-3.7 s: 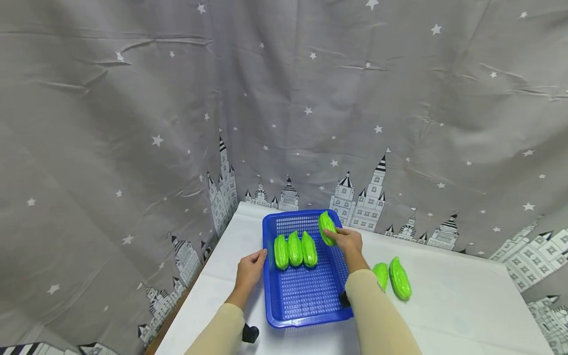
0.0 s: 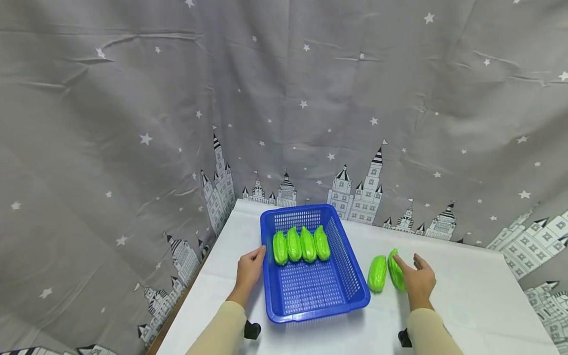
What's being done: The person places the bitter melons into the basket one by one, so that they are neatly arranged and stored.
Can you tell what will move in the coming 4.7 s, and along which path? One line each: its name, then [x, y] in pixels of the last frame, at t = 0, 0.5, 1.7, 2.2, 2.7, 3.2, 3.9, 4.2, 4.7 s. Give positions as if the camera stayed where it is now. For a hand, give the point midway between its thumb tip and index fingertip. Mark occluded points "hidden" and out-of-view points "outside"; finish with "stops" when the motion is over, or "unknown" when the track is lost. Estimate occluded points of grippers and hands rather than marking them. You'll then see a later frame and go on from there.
green bitter melon: [398, 270] [399, 269] [414, 245] [383, 230] [332, 227] [308, 257] [289, 282] [285, 286] [286, 287]
right hand: [396, 256] [390, 270] [403, 248] [372, 232] [321, 231] [300, 261] [280, 286] [277, 289] [281, 271]

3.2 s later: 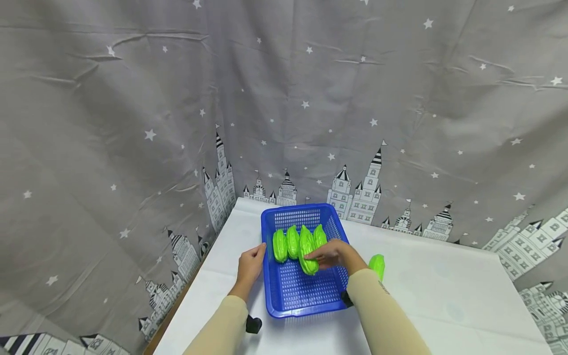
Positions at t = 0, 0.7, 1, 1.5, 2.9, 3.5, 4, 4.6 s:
green bitter melon: [308, 254] [289, 279] stops
right hand: [299, 258] [279, 283] [276, 286] [280, 269] [360, 216] [372, 243] [366, 266] [367, 269]

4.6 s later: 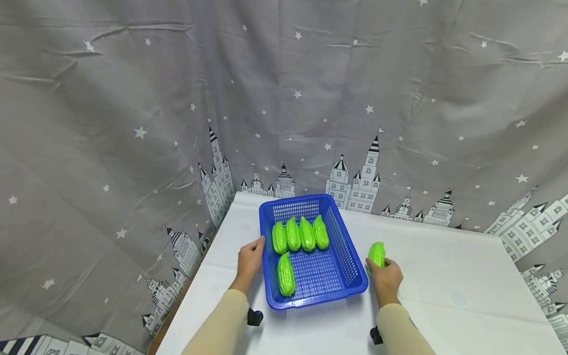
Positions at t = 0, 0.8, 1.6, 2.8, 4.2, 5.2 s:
green bitter melon: [376, 257] [386, 229] [324, 224] [301, 271] [310, 271] [310, 271]
right hand: [367, 259] [374, 233] [318, 225] [292, 274] [299, 262] [302, 222]

